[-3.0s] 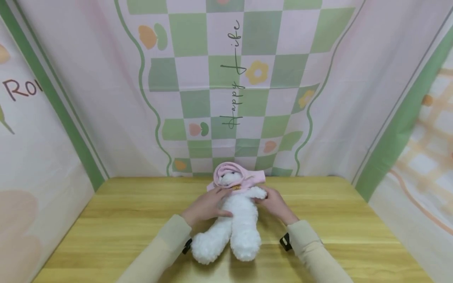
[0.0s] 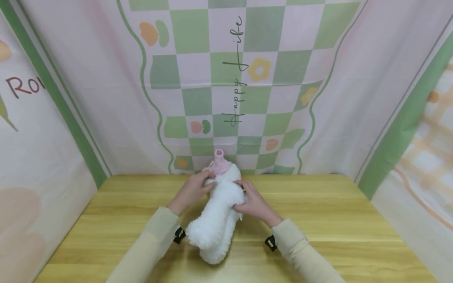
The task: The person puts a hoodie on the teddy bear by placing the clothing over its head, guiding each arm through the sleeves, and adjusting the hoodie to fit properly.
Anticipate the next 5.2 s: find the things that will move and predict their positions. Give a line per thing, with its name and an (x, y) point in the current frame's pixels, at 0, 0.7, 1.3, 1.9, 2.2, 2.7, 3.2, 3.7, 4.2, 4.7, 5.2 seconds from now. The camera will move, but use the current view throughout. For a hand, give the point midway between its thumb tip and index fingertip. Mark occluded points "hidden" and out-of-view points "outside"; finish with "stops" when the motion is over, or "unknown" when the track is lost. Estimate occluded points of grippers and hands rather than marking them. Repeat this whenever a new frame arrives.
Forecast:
white teddy bear: (225, 201) (225, 203) (225, 207) (232, 211) stops
small pink hoodie: (219, 167) (213, 170) (204, 172) (211, 176) (210, 177) (222, 173) (229, 175) (227, 176) (231, 182) stops
left hand: (225, 182) (219, 189) (230, 189) (236, 203) (235, 203) (234, 188) (236, 189) stops
right hand: (243, 194) (241, 198) (239, 188) (246, 177) (244, 179) (246, 184) (246, 188) (249, 186) (250, 189) (246, 183) (247, 188)

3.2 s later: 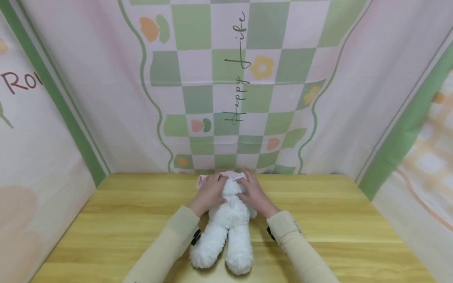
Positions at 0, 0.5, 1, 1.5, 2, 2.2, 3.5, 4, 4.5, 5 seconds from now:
small pink hoodie: (229, 175) (227, 176) (232, 182) (232, 183) (232, 184) (232, 185) (233, 189) (233, 191) (232, 187) (231, 191)
left hand: (237, 189) (237, 190) (237, 193) (236, 190) (238, 191) (236, 192) (234, 192) (233, 190) (233, 188) (229, 182)

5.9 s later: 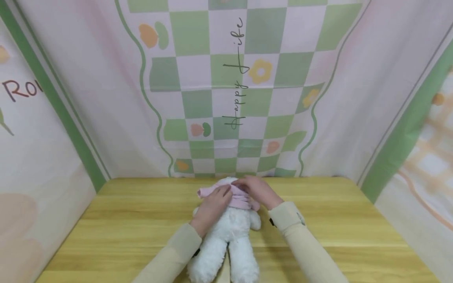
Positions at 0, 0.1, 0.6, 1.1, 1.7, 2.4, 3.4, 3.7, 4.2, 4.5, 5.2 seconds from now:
white teddy bear: (233, 222) (233, 222) (232, 221) (233, 220) (236, 216) (238, 222) (230, 213) stops
small pink hoodie: (238, 198) (238, 198) (236, 197) (236, 199) (238, 194) (232, 191) (227, 188) (228, 188) (229, 185) (231, 188) (229, 190)
left hand: (235, 196) (235, 196) (235, 196) (232, 201) (244, 199) (247, 214) (237, 213) (238, 212) (232, 202) (235, 207) (234, 207)
right hand: (245, 186) (244, 186) (247, 181) (256, 177) (243, 182) (252, 181) (243, 193) (246, 193) (247, 201) (250, 207) (254, 205)

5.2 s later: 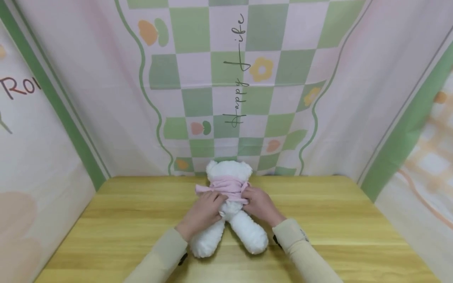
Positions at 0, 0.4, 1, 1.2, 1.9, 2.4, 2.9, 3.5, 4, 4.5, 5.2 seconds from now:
left hand: (234, 206) (231, 203) (232, 203) (231, 200) (232, 201) (230, 202) (236, 197) (240, 203) (237, 200) (235, 198) (227, 195)
right hand: (255, 204) (253, 204) (248, 199) (247, 199) (243, 197) (246, 200) (249, 200) (253, 202) (250, 202) (251, 197) (248, 200)

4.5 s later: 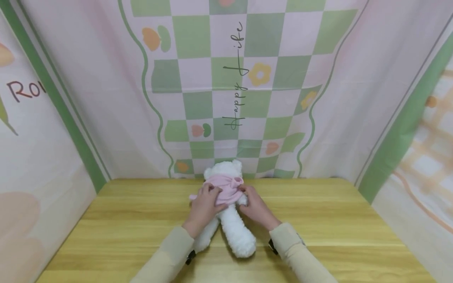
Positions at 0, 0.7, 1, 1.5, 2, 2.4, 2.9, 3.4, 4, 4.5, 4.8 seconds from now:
left hand: (234, 198) (226, 195) (228, 197) (232, 199) (228, 199) (223, 197) (227, 201) (221, 204) (225, 211) (225, 209) (225, 213)
right hand: (249, 197) (247, 200) (244, 203) (240, 198) (238, 200) (244, 199) (248, 208) (252, 210) (253, 214) (252, 208) (249, 211)

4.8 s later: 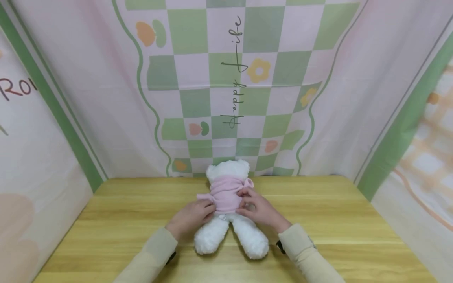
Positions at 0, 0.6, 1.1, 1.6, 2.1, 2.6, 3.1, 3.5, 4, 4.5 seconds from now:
left hand: (224, 213) (222, 206) (220, 183) (227, 180) (229, 183) (231, 180) (232, 184) (234, 184) (233, 177) (232, 179)
right hand: (248, 211) (255, 207) (246, 178) (245, 172) (241, 181) (247, 178) (243, 182) (242, 181) (237, 177) (237, 179)

